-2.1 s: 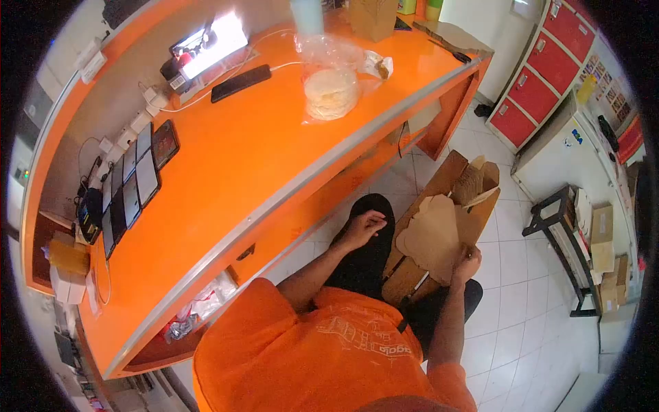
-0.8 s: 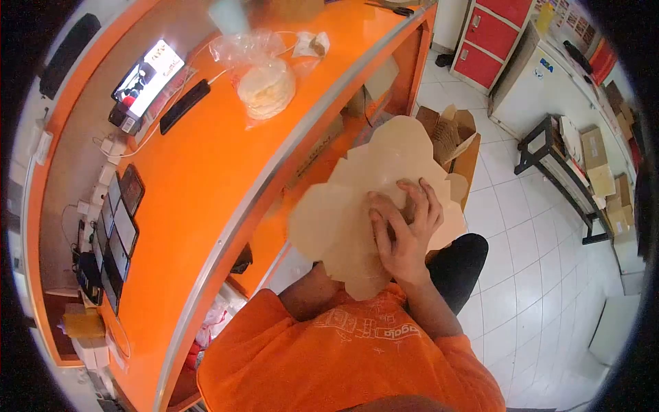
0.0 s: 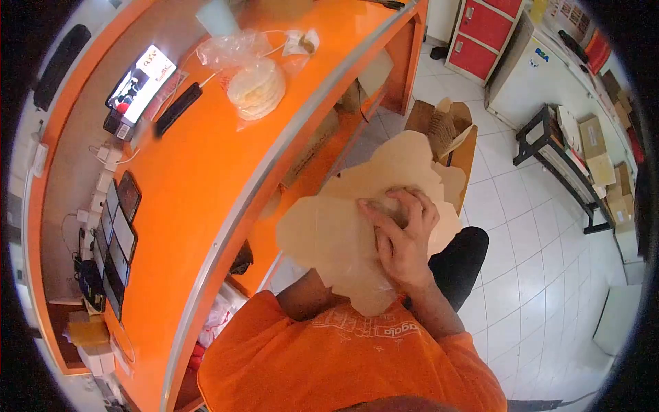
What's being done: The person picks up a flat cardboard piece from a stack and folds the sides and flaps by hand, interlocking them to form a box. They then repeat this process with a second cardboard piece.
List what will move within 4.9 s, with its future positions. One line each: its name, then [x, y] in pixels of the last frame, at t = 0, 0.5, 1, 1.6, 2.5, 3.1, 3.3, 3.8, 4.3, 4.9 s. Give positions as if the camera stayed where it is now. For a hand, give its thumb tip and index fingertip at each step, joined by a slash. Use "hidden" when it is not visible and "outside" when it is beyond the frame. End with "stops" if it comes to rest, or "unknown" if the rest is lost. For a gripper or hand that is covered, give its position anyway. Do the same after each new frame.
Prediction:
brown cardboard box blank: [366, 221] [366, 227] [371, 224] [370, 222] [397, 206] [361, 178] [372, 187] [370, 184] [361, 201] [362, 189]
left hand: [356, 204]/[381, 200] [356, 204]/[378, 201] [356, 207]/[376, 200] [352, 205]/[371, 200] [373, 238]/[378, 217] [386, 229]/[390, 209] [385, 230]/[390, 212] [392, 230]/[400, 213] stops
right hand: [381, 227]/[365, 208] [383, 231]/[372, 212] [374, 234]/[372, 215] [359, 236]/[356, 209] [429, 191]/[425, 188] [413, 231]/[416, 215] [414, 234]/[428, 231] [426, 226]/[436, 226] [433, 214]/[432, 208] [428, 210]/[425, 215]

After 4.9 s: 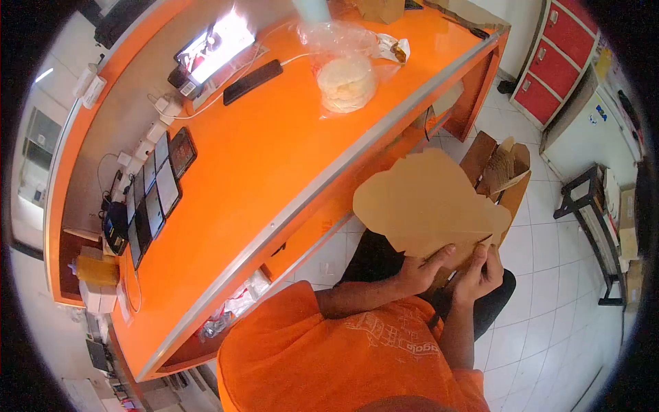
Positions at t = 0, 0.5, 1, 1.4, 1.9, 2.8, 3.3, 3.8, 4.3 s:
brown cardboard box blank: [427, 208] [447, 227] [443, 243] [424, 263] [427, 260] [441, 247] [444, 243] [439, 244] [435, 250]
left hand: [449, 253]/[453, 242] [443, 236]/[446, 225] [440, 251]/[443, 245] [432, 250]/[436, 240] [432, 240]/[439, 225] [438, 249]/[446, 231] [446, 251]/[454, 229] [438, 241]/[439, 231] [437, 249]/[439, 234]
right hand: [483, 244]/[477, 247] [478, 246]/[480, 266] [462, 249]/[464, 226] [445, 251]/[445, 241] [448, 244]/[448, 239] [476, 253]/[470, 243] [469, 238]/[467, 230] [466, 233]/[464, 229] [459, 235]/[461, 237]

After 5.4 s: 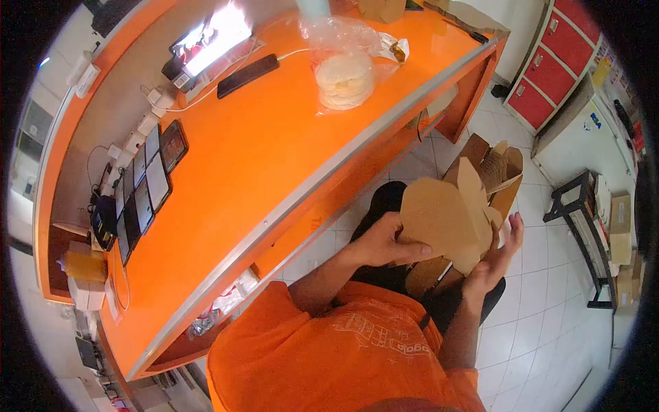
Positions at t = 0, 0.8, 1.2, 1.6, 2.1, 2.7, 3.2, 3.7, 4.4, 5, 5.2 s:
brown cardboard box blank: [447, 218] [452, 218] [427, 227] [432, 243] [409, 270] [430, 231] [426, 234] [440, 233] [436, 232] [465, 226] [463, 227]
left hand: [427, 252]/[428, 238] [420, 245]/[430, 229] [416, 211]/[413, 198] [428, 225]/[428, 216] [429, 237]/[434, 226] [423, 227]/[430, 218] [428, 228]/[432, 214] [438, 238]/[443, 215] [438, 239]/[442, 220] [442, 252]/[439, 243] [431, 254]/[431, 244]
right hand: [478, 236]/[497, 217] [444, 242]/[457, 227] [436, 245]/[439, 231] [448, 235]/[451, 230] [433, 243]/[434, 240] [470, 220]/[471, 211] [463, 240]/[461, 227] [473, 233]/[470, 218] [456, 221]/[459, 220] [507, 224]/[489, 229] [500, 218]/[490, 213]

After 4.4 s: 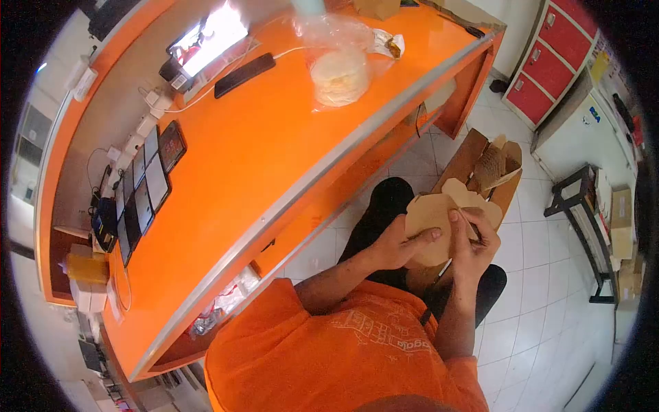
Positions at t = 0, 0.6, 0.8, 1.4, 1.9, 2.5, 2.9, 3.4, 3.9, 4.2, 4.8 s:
brown cardboard box blank: [435, 227] [464, 219] [462, 221] [434, 211] [435, 233] [444, 221] [445, 217] [439, 207] [445, 229] [469, 206] [498, 197]
left hand: [436, 234]/[440, 215] [440, 246]/[437, 237] [430, 248]/[429, 238] [433, 238]/[431, 218] [396, 206]/[439, 211] [427, 236]/[436, 214] [430, 240]/[435, 219] [431, 236]/[438, 222] [427, 258]/[440, 244] [438, 212]/[431, 173] [479, 208]/[476, 157]
right hand: [454, 215]/[458, 213] [506, 218]/[488, 222] [499, 211]/[489, 206] [446, 232]/[447, 229] [449, 263]/[460, 255] [469, 249]/[479, 210] [470, 229]/[489, 193] [474, 220]/[483, 194] [459, 268]/[471, 202] [468, 234]/[494, 195] [510, 216]/[536, 188]

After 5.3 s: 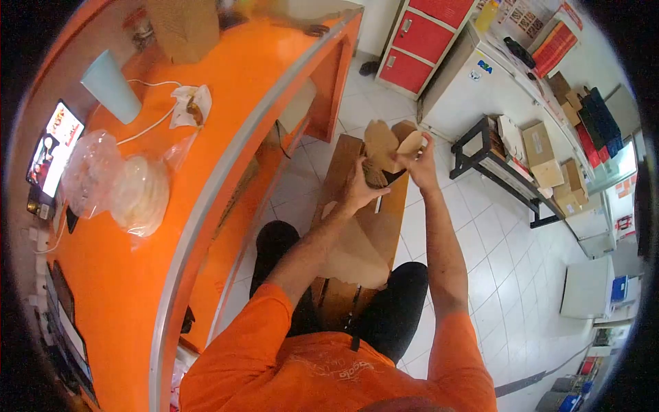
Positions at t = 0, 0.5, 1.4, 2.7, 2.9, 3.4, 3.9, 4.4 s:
brown cardboard box blank: [393, 146] [399, 138] [408, 125] [384, 152] [389, 151] [380, 150] stops
left hand: [389, 189]/[364, 155] [385, 185]/[357, 151] [382, 189]/[354, 152] [385, 190]/[361, 152] [385, 191]/[360, 154] [386, 186]/[358, 155] [388, 183]/[354, 152] [332, 228]/[324, 219]
right hand: [397, 155]/[418, 135] [404, 143]/[414, 123] [407, 128]/[402, 125] [371, 145]/[373, 155] [364, 160]/[369, 158] [372, 153]/[383, 143] [390, 164]/[394, 159] [388, 236]/[390, 239]

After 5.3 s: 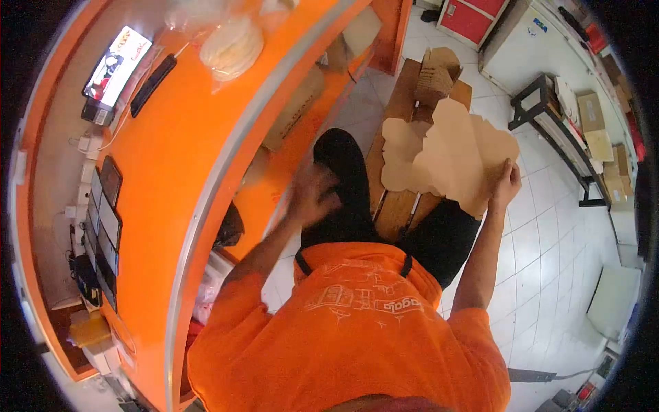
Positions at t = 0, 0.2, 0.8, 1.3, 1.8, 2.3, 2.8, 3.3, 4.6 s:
brown cardboard box blank: [463, 157] [456, 166] [409, 209] [366, 163] [369, 151] [383, 153] [388, 171] [375, 147] [355, 139]
left hand: [330, 195]/[327, 175] [339, 240]/[351, 220] [402, 193]/[412, 183] [347, 148]/[370, 142] [348, 142]/[369, 138] [350, 140]/[368, 137] [381, 140]/[380, 124] [401, 194]/[401, 168] [399, 171]/[403, 161]
right hand: [509, 160]/[503, 158] [501, 167]/[495, 166] [462, 172]/[474, 159] [365, 153]/[370, 129] [363, 153]/[362, 138] [370, 157]/[367, 140] [415, 143]/[413, 129] [450, 139]/[454, 122] [436, 149]/[431, 145]

